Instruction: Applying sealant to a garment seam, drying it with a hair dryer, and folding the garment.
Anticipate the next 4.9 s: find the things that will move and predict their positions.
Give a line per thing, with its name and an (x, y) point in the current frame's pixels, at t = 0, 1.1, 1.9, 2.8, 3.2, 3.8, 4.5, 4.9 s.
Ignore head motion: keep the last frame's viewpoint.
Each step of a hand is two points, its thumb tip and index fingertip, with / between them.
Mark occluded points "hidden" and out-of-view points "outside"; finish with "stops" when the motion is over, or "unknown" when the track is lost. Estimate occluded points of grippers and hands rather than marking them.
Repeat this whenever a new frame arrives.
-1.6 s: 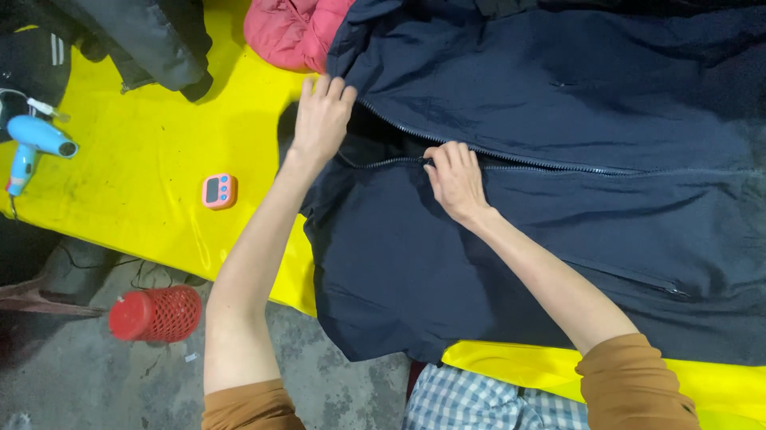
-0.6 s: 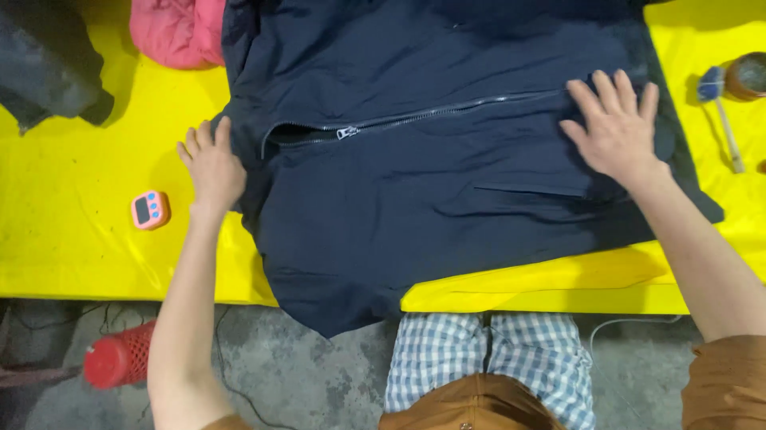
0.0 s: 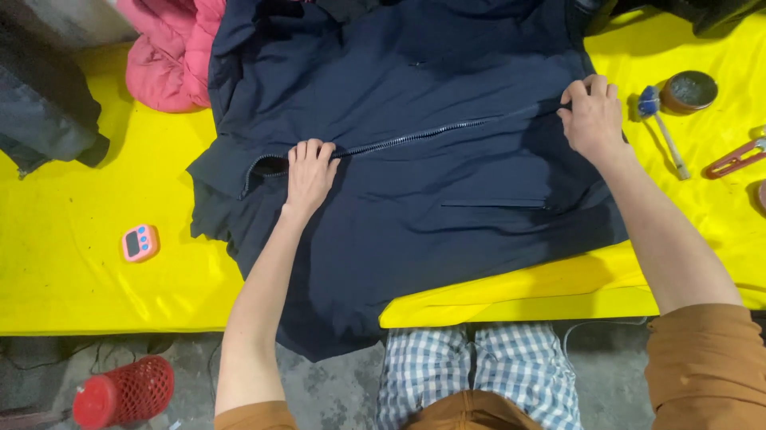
navy blue zip jacket: (407, 149) (404, 152) (408, 153) (426, 162) (430, 168) (427, 179) (430, 171) (430, 157)
left hand: (335, 160)/(331, 150) (482, 167)/(488, 144) (578, 144)/(574, 99) (387, 231)/(371, 186) (304, 331)/(315, 295) (334, 377)/(320, 356) (335, 170)/(343, 168) (331, 216)/(335, 193)
right hand: (563, 108)/(568, 97) (586, 111)/(585, 116) (635, 226)/(659, 220) (554, 136)/(575, 103) (481, 151)/(492, 113) (473, 159)/(485, 121) (440, 196)/(432, 166) (427, 280)/(402, 243)

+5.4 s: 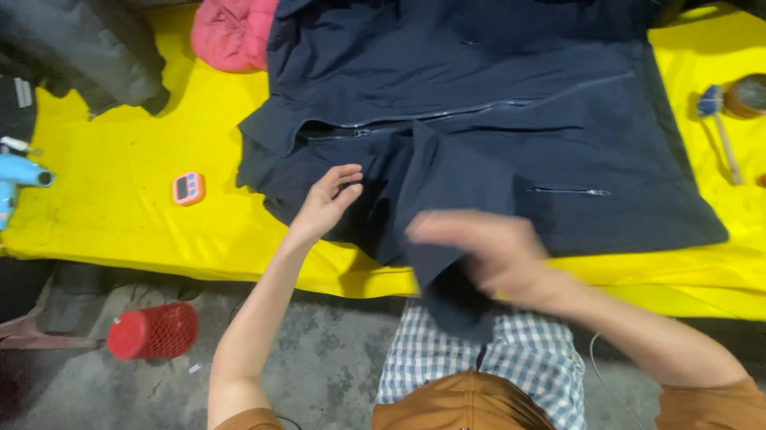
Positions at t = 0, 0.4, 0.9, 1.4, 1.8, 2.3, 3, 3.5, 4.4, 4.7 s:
navy blue zip jacket: (467, 131) (462, 123) (462, 115) (453, 120) (460, 115) (465, 111) (467, 120) (469, 120) (472, 119) (472, 126)
left hand: (361, 189)/(361, 166) (398, 228)/(385, 165) (429, 226)/(425, 212) (421, 257)/(416, 242) (404, 236)/(380, 178) (369, 65)/(360, 44) outside (359, 10)/(351, 17) outside (373, 86)/(376, 86)

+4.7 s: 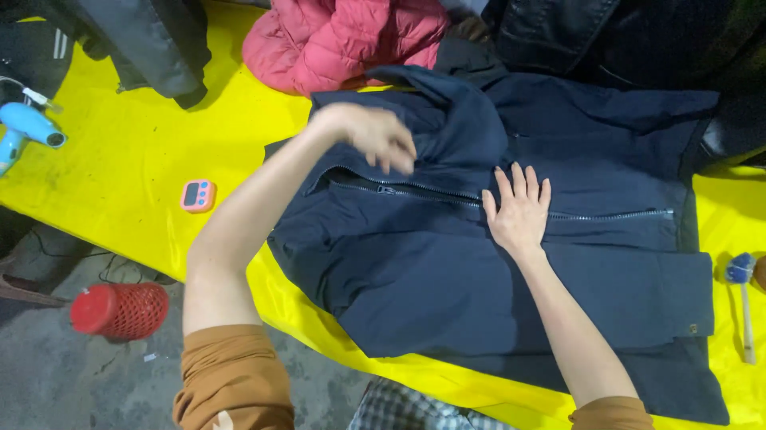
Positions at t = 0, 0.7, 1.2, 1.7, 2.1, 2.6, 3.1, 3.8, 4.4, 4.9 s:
navy blue zip jacket: (497, 227) (481, 217) (489, 219) (498, 208) (478, 215) (473, 218) (478, 218) (473, 220) (479, 229) (499, 231)
left hand: (410, 170)/(412, 165) outside (610, 124)/(668, 70) (363, 127)/(351, 106) (439, 110)/(450, 101) (446, 102)/(445, 93) (450, 45)/(441, 15) (411, 97)/(398, 77) (400, 111)/(397, 76) (386, 107)/(386, 89)
right hand: (485, 191)/(499, 169) (485, 187)/(498, 163) (493, 196)/(509, 188) (516, 280)/(524, 244) (579, 230)/(580, 207) (593, 233)/(606, 207) (683, 126)/(689, 107) (624, 131)/(631, 103) (656, 124)/(675, 102) (722, 151)/(736, 123)

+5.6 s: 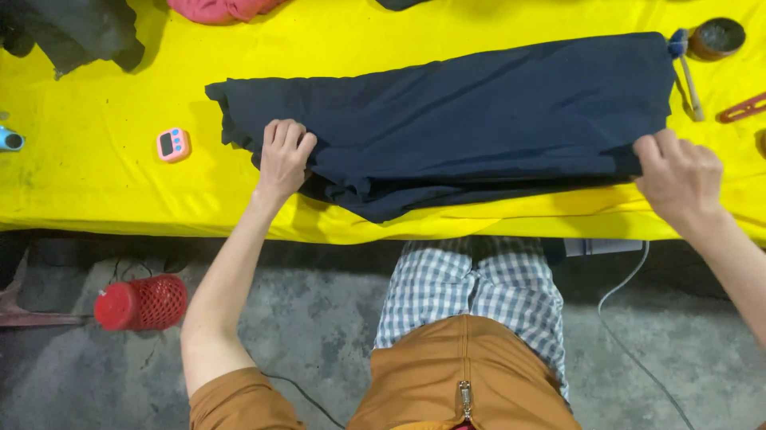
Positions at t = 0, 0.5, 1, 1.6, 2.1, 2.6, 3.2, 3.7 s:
navy blue zip jacket: (467, 125) (474, 128) (466, 127) (470, 131) (475, 135) (480, 132) (487, 134) (481, 131)
left hand: (303, 146)/(310, 139) (323, 191)/(330, 172) (446, 127)/(436, 87) (455, 161)/(442, 113) (315, 93)/(292, 88) (320, 100)/(292, 91) (364, 96)/(338, 66) (488, 89)/(470, 63)
right hand: (651, 162)/(651, 158) (647, 165)/(648, 158) (491, 84)/(504, 45) (481, 97)/(497, 61) (340, 135)/(343, 103) (339, 138)/(344, 113) (399, 126)/(402, 88) (491, 92)/(501, 56)

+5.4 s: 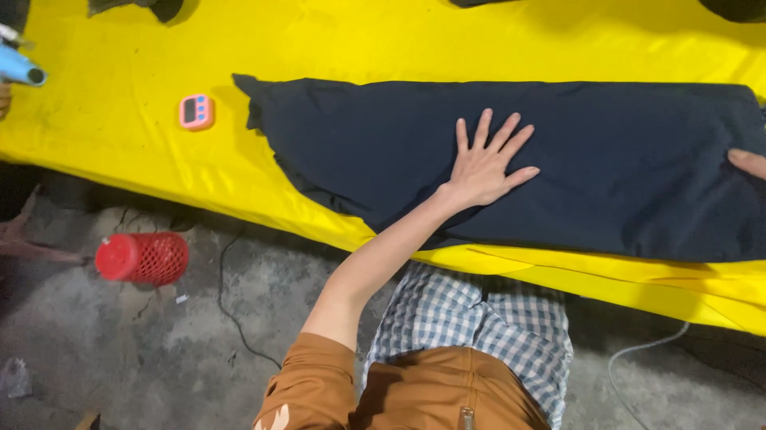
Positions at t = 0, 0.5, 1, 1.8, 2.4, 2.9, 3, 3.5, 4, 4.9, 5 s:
navy blue zip jacket: (515, 167) (596, 169) (624, 162) (471, 138) (443, 150) (452, 156) (453, 158) (454, 159) stops
left hand: (535, 171)/(530, 129) (576, 163)/(576, 111) (609, 171)/(604, 124) (416, 183)/(420, 141) (355, 201)/(369, 180) (426, 111)/(420, 70) (470, 96)/(459, 61) (472, 109)/(461, 75) (446, 70)/(430, 43) (427, 83)/(397, 58) (422, 80)/(393, 40)

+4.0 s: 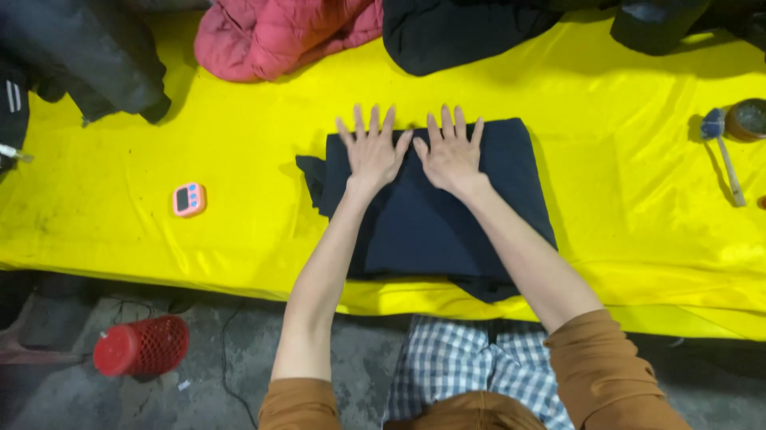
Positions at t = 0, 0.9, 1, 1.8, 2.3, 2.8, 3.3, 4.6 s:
navy blue zip jacket: (437, 205) (439, 207) (437, 209) (435, 203) (432, 206) (438, 209) (487, 203) (313, 143)
left hand: (411, 131)/(393, 109) (396, 143)/(366, 125) (391, 142)/(360, 112) (429, 247)/(427, 197) (358, 192)/(339, 161) (319, 187)/(303, 188) (372, 170)/(383, 175) (239, 108)/(205, 112)
right hand: (416, 137)/(429, 117) (493, 125)/(509, 106) (483, 137)/(509, 107) (428, 247)/(431, 203) (483, 206)/(499, 171) (541, 173)/(539, 176) (575, 149)/(563, 161) (382, 101)/(391, 117)

